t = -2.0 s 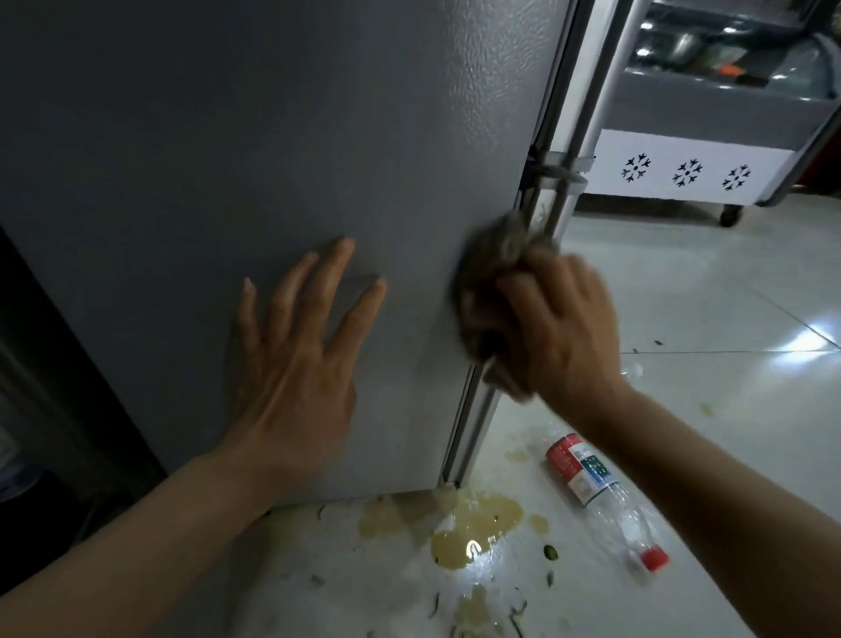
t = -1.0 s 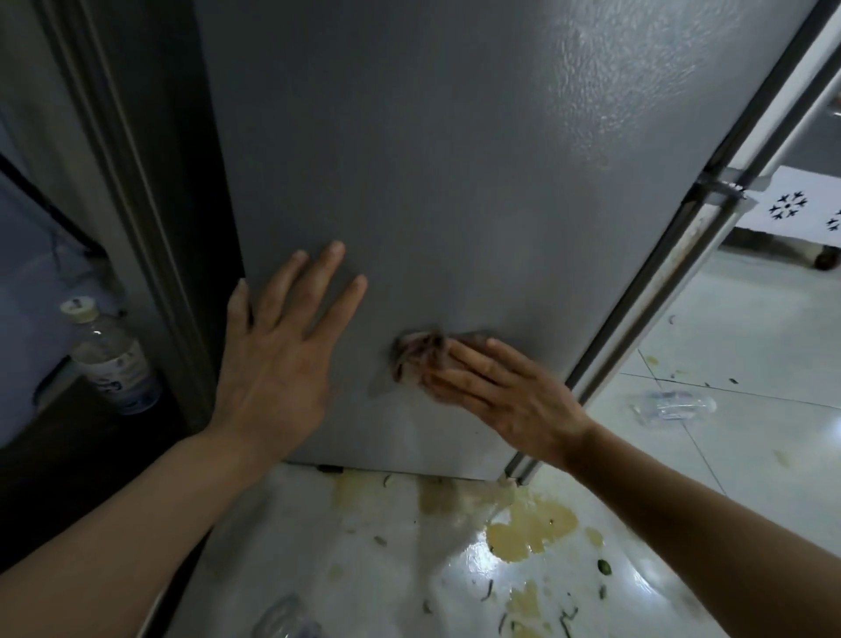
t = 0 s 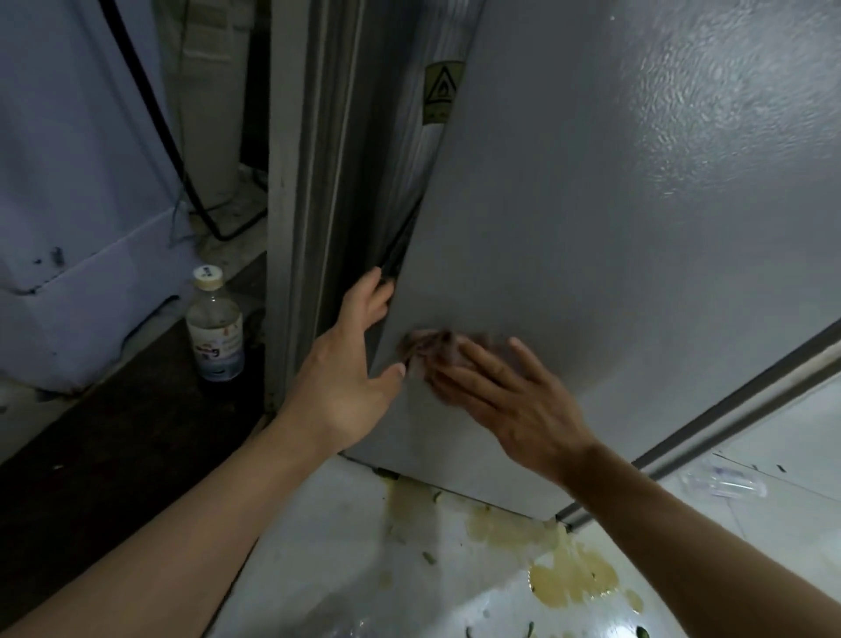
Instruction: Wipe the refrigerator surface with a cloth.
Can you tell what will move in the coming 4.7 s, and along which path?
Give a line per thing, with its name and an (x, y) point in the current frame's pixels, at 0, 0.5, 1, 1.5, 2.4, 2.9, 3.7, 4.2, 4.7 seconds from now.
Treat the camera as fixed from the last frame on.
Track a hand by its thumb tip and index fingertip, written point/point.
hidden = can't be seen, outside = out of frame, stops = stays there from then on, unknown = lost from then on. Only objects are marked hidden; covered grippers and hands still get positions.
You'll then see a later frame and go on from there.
brown cleaning cloth: (440, 355) (407, 306) (367, 360) (507, 345) (534, 450) (595, 471) (622, 477) (522, 469) (480, 457)
left hand: (407, 365)/(381, 266) (377, 373)/(346, 290) (324, 398)/(319, 328) (398, 398)/(385, 326) (443, 466)/(465, 376) (491, 473)/(522, 400) (430, 485)/(473, 427) (397, 483)/(442, 420) (351, 478)/(392, 416)
right hand: (490, 391)/(439, 361) (455, 337)/(408, 309) (400, 397)/(367, 372) (498, 366)/(494, 331) (554, 485)/(538, 453) (611, 497)/(600, 468) (618, 480)/(627, 462) (527, 496)/(525, 462) (481, 478)/(478, 446)

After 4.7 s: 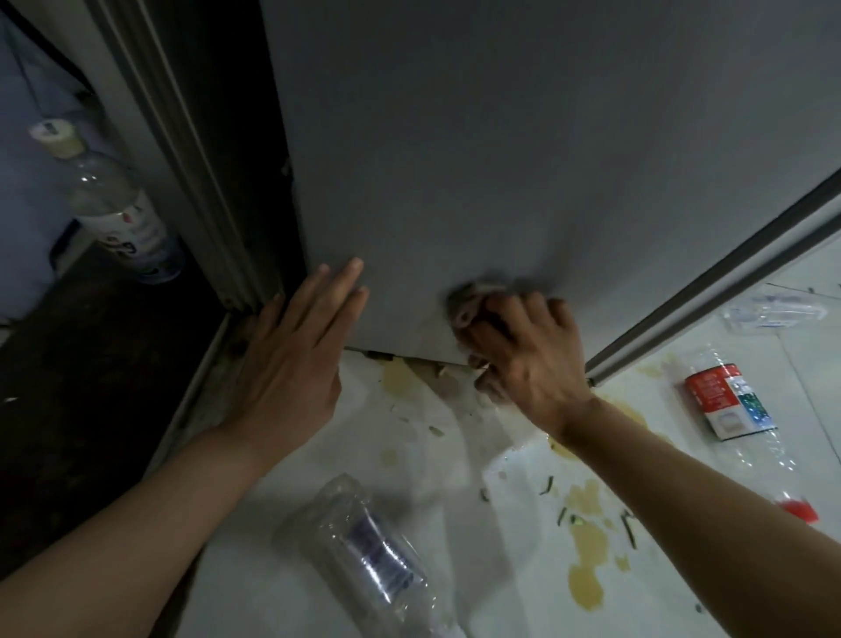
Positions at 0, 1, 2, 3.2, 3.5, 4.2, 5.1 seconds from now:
brown cleaning cloth: (476, 322) (364, 264) (363, 337) (485, 371) (584, 378) (590, 422) (536, 388)
left hand: (321, 366)/(355, 288) (301, 354)/(265, 266) (304, 369)/(288, 301) (355, 401)/(365, 336) (405, 408)/(454, 353) (422, 392)/(467, 341) (489, 375)/(524, 341)
right hand: (480, 346)/(472, 310) (380, 310)/(352, 260) (381, 368)/(362, 352) (496, 381)/(473, 370) (577, 403)/(562, 360) (598, 401)/(598, 386) (554, 379)/(567, 373)

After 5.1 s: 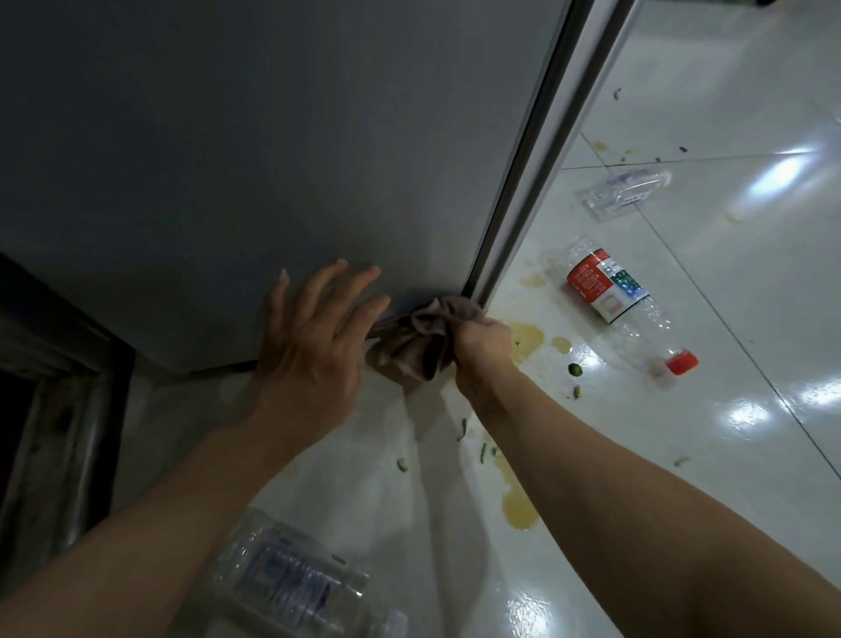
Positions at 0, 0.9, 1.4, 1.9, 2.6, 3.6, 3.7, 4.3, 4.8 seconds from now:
brown cleaning cloth: (420, 339) (470, 317) (534, 169) outside outside hidden hidden hidden hidden
left hand: (348, 346)/(374, 298) (390, 293)/(436, 237) (425, 84)/outside unknown
right hand: (437, 324)/(443, 313) (471, 296)/(502, 286) (542, 136)/(609, 95) outside unknown

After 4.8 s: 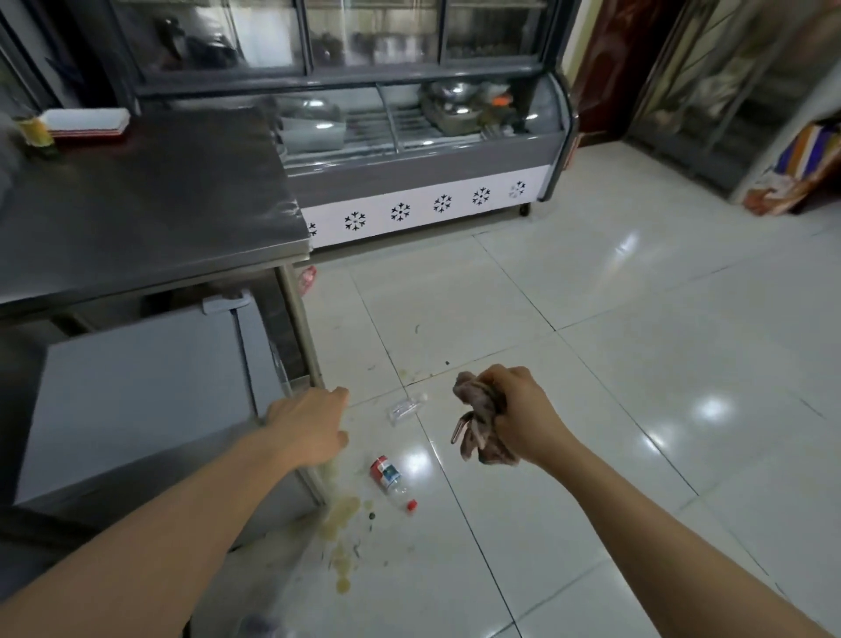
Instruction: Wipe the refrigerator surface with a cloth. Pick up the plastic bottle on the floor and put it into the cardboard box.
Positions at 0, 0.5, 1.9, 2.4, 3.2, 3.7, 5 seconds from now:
brown cleaning cloth: (480, 418) (459, 336) (261, 212) (268, 215) (268, 215) hidden hidden
clear bottle with blue label: (260, 628) (260, 628) (260, 628) (260, 628) (260, 628) (260, 628) (338, 544)
left hand: (346, 423)/(345, 397) (368, 338)/(359, 318) (259, 249)/(239, 241) (238, 323)/(209, 315) (233, 605)/(198, 598) outside (349, 554)/(325, 555)
right hand: (493, 403)/(476, 390) (465, 314)/(444, 301) (277, 221)/(259, 205) (278, 299)/(240, 277) (291, 509)/(254, 482) (309, 574)/(293, 545) (392, 522)/(392, 495)

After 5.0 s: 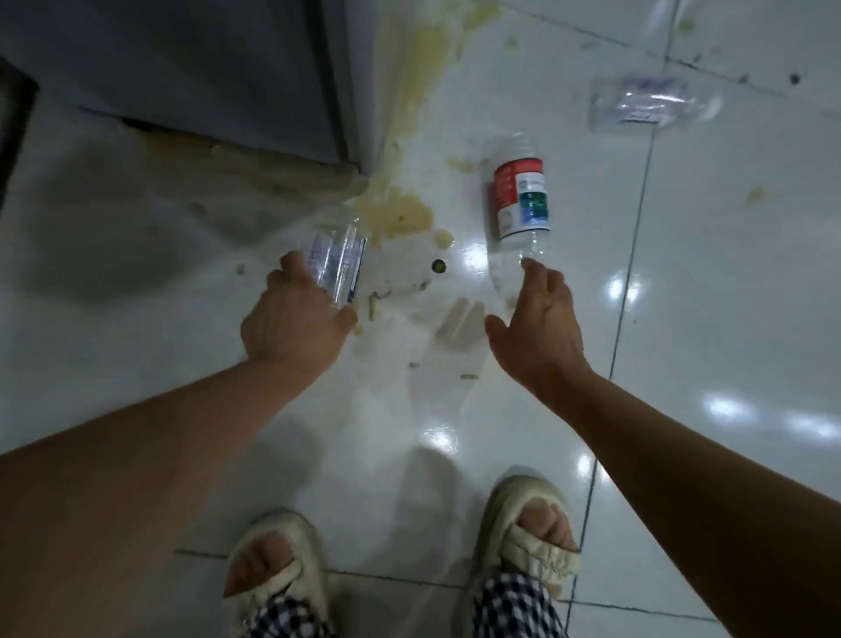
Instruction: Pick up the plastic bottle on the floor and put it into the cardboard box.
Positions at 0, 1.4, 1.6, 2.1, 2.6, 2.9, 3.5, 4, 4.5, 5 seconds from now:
clear bottle with red label and red cap: (522, 217) hidden hidden outside outside outside (673, 46) (685, 47) stops
clear bottle with blue label: (335, 266) hidden hidden outside outside outside (649, 135) (671, 106) stops

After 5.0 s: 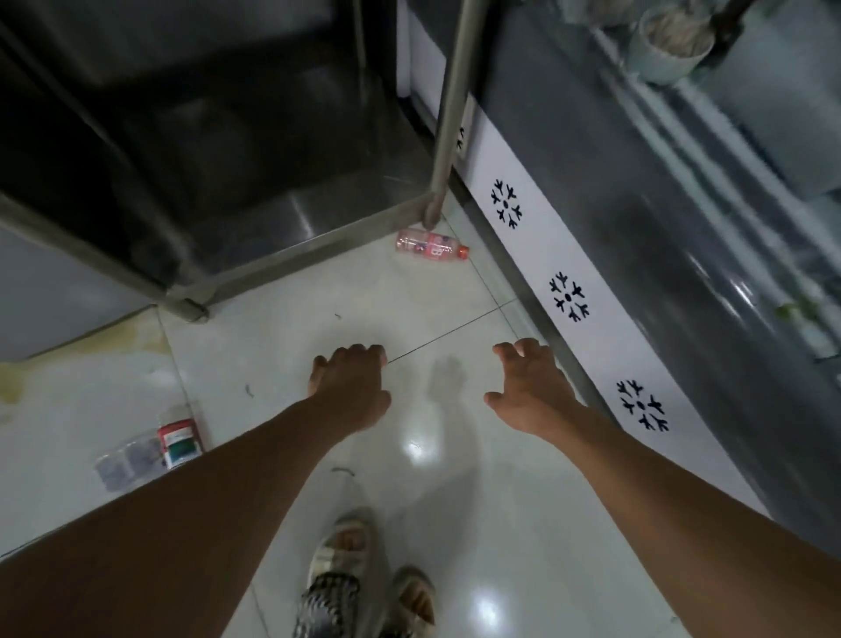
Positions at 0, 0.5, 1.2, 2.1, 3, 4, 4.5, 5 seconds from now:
clear bottle with red label and red cap: (181, 442) (181, 442) (181, 442) (181, 442) (181, 442) (181, 456) (4, 475) outside
pink plastic bottle: (431, 245) (431, 245) (422, 244) (357, 308) (189, 416) (229, 415) (54, 408) outside
left hand: (384, 381)/(382, 349) (381, 305)/(376, 288) (379, 306)/(372, 296) (313, 363)/(297, 353) (140, 539)/(127, 527) (181, 495)/(171, 505) outside unknown
right hand: (485, 388)/(496, 344) (476, 286)/(481, 261) (434, 260)/(431, 227) (378, 311)/(353, 279) (194, 437)/(182, 393) (231, 434)/(225, 399) (40, 444)/(37, 375) outside

